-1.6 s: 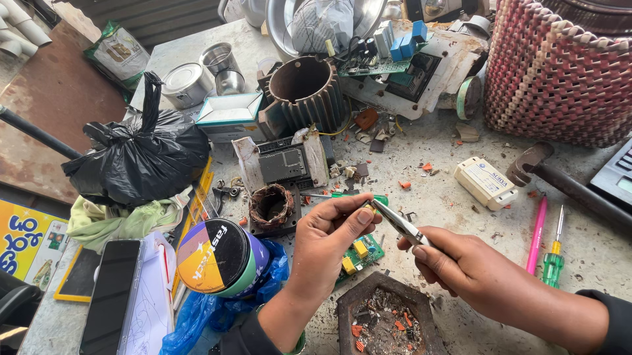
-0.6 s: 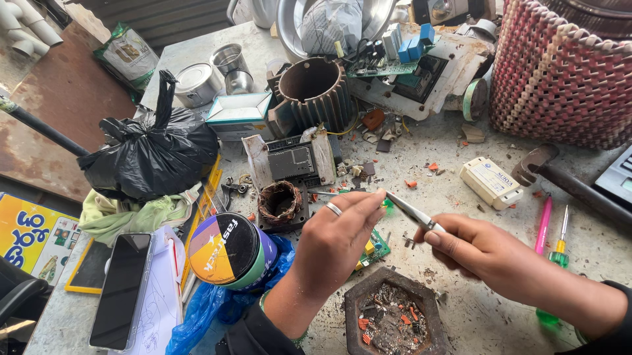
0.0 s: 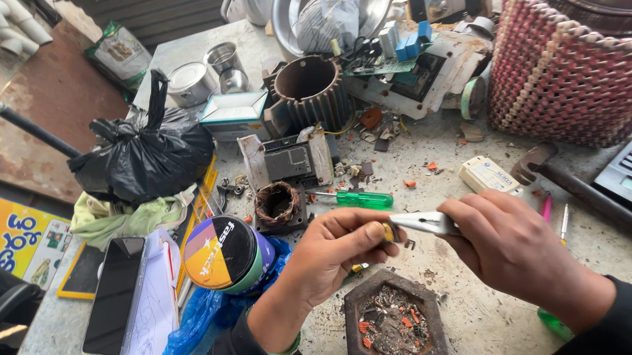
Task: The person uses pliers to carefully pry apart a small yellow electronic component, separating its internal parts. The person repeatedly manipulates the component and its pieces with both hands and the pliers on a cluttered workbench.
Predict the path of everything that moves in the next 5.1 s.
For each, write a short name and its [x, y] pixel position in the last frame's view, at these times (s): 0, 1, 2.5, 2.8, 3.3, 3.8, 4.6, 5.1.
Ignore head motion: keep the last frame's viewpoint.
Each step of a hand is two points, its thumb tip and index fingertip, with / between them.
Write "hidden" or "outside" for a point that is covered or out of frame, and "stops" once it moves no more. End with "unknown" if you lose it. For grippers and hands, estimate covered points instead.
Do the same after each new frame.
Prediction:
metal needle-nose pliers: [441, 224] [446, 240] hidden [456, 255] [456, 255] hidden hidden hidden
small yellow electronic component: [387, 232] [369, 207] [414, 242] [415, 241] [416, 244] [413, 245] [409, 239] [412, 239]
left hand: [371, 228]/[389, 217] [359, 210]/[367, 197] [410, 253]/[403, 234] [408, 252]/[400, 233] [409, 256]/[401, 237] [408, 255]/[402, 238] [400, 243]/[399, 234] [403, 245]/[401, 237]
right hand: [443, 237]/[444, 208] [465, 249]/[458, 238] [428, 257]/[426, 234] [434, 255]/[428, 235] [432, 256]/[426, 241] [427, 257]/[423, 237] [432, 260]/[427, 239] [427, 261]/[428, 241]

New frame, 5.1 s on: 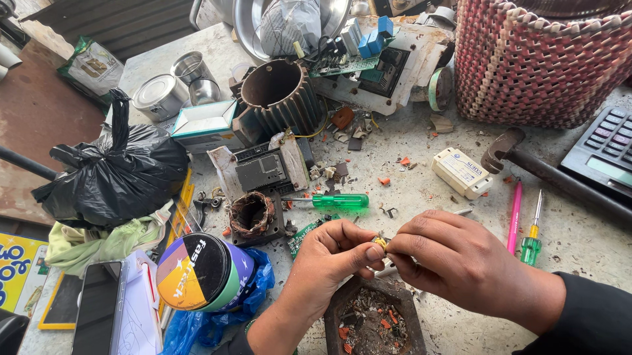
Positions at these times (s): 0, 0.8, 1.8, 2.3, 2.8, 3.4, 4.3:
metal needle-nose pliers: hidden hidden hidden hidden hidden [416, 259] [403, 221]
small yellow electronic component: [380, 243] [380, 249] [378, 246] [378, 245] [380, 243] [350, 221] [310, 195]
left hand: [373, 249]/[373, 240] [374, 252]/[375, 244] [374, 253]/[372, 243] [374, 251]/[372, 242] [373, 250]/[372, 236] [344, 229]/[345, 212] [304, 201]/[304, 186]
right hand: [394, 264]/[391, 244] [395, 265]/[392, 245] [396, 267]/[390, 245] [395, 259]/[388, 240] [399, 253]/[391, 234] [440, 245]/[426, 235] [421, 229]/[408, 208]

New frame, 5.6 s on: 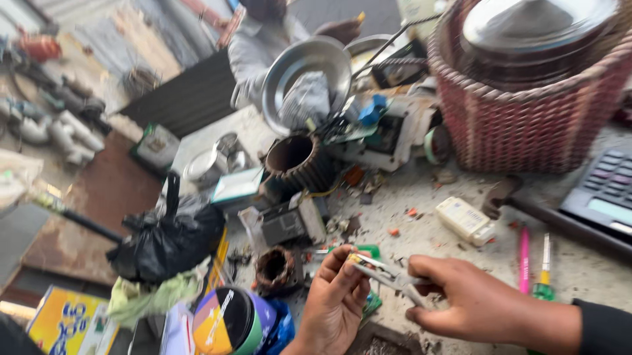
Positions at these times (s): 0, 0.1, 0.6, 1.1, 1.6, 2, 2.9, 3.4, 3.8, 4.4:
metal needle-nose pliers: [407, 283] [407, 283] [399, 288] [399, 275] [405, 298] [402, 302] [455, 190] [410, 284] [415, 292] [412, 278]
small yellow electronic component: [354, 258] [355, 259] [347, 276] [342, 274] [345, 279] [342, 282] [301, 264] [338, 267] [348, 276] [360, 284]
left hand: [347, 263]/[351, 251] [351, 263]/[353, 253] [354, 280]/[346, 270] [347, 279]/[339, 270] [344, 286]/[343, 268] [337, 289]/[339, 273] [301, 270]/[299, 256] [331, 272]/[340, 254] [341, 276]/[349, 268] [356, 289]/[366, 268]
right hand: [411, 315]/[420, 285] [417, 312]/[423, 285] [414, 311]/[414, 272] [411, 292]/[406, 267] [404, 303]/[418, 331] [409, 302]/[423, 345] [454, 214]/[441, 231] [418, 295]/[415, 280] [424, 303]/[420, 284] [422, 291]/[421, 272]

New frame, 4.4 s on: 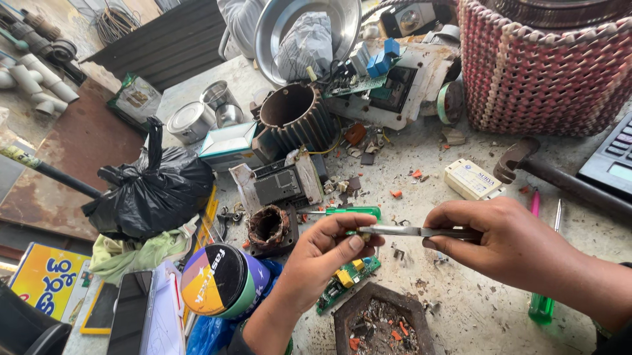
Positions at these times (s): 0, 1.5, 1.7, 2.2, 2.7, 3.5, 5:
metal needle-nose pliers: [419, 232] [439, 236] stops
small yellow electronic component: [361, 236] [392, 251] [398, 258] [404, 263] [408, 265] [412, 254] [408, 268]
left hand: [357, 240]/[369, 219] [386, 265]/[387, 237] [395, 270]/[392, 249] [406, 276]/[395, 260] [405, 272]/[399, 259] [402, 268]/[402, 248] [407, 278]/[405, 256]
right hand: [429, 246]/[429, 227] [430, 263]/[420, 247] [427, 280]/[411, 262] [425, 282]/[413, 260] [422, 278]/[415, 259] [419, 273]/[407, 242] [427, 274]/[410, 250]

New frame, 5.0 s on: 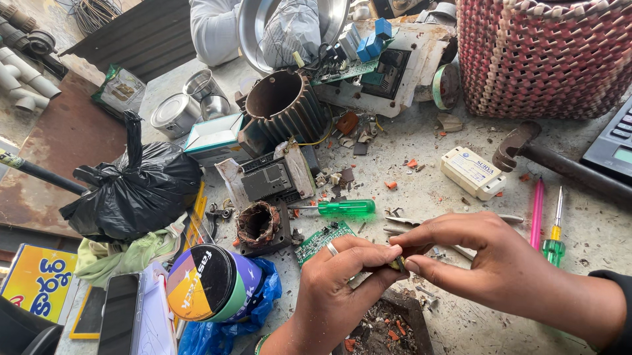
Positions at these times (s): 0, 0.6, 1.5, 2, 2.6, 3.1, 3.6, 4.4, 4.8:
small yellow electronic component: [398, 263] [401, 265] [399, 262] [381, 248] [395, 257] [397, 255] [394, 254] [398, 253] [403, 262]
left hand: [398, 273]/[395, 251] [401, 277]/[395, 256] [401, 276]/[396, 253] [378, 261]/[381, 241] [393, 264]/[395, 249] [397, 264]/[397, 251] [391, 264]/[396, 249] [396, 266]/[401, 242] [398, 273]/[402, 245]
right hand: [418, 268]/[400, 244] [420, 271]/[403, 249] [421, 272]/[397, 242] [416, 272]/[399, 263] [413, 283]/[407, 265] [415, 278]/[410, 260] [419, 266]/[408, 250] [421, 267]/[414, 253] [427, 264]/[410, 242]

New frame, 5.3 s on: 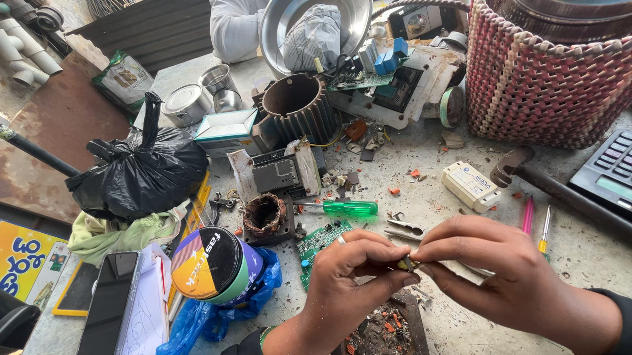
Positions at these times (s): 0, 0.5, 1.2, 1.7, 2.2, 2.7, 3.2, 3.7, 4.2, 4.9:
metal needle-nose pliers: [429, 236] [429, 236] [427, 212] [407, 234] [418, 240] [418, 229] [417, 248] [442, 209] [428, 235] [423, 247]
small yellow electronic component: [407, 263] [394, 240] [360, 212] [358, 212] [364, 219] [360, 221] [363, 219] [344, 205] [353, 210] [366, 225]
left hand: [408, 279]/[405, 252] [388, 253]/[395, 227] [352, 218]/[363, 201] [349, 220]/[359, 203] [360, 228]/[368, 211] [361, 232]/[360, 211] [363, 234]/[368, 206] [342, 215]/[347, 190] [345, 218]/[354, 193] [356, 230]/[363, 220]
right hand: [431, 274]/[421, 255] [437, 245]/[429, 224] [456, 223]/[445, 207] [432, 245]/[418, 221] [418, 267]/[419, 230] [419, 254]/[409, 203] [427, 246]/[411, 277] [440, 235]/[446, 224] [441, 251]/[429, 225] [438, 264]/[417, 233]

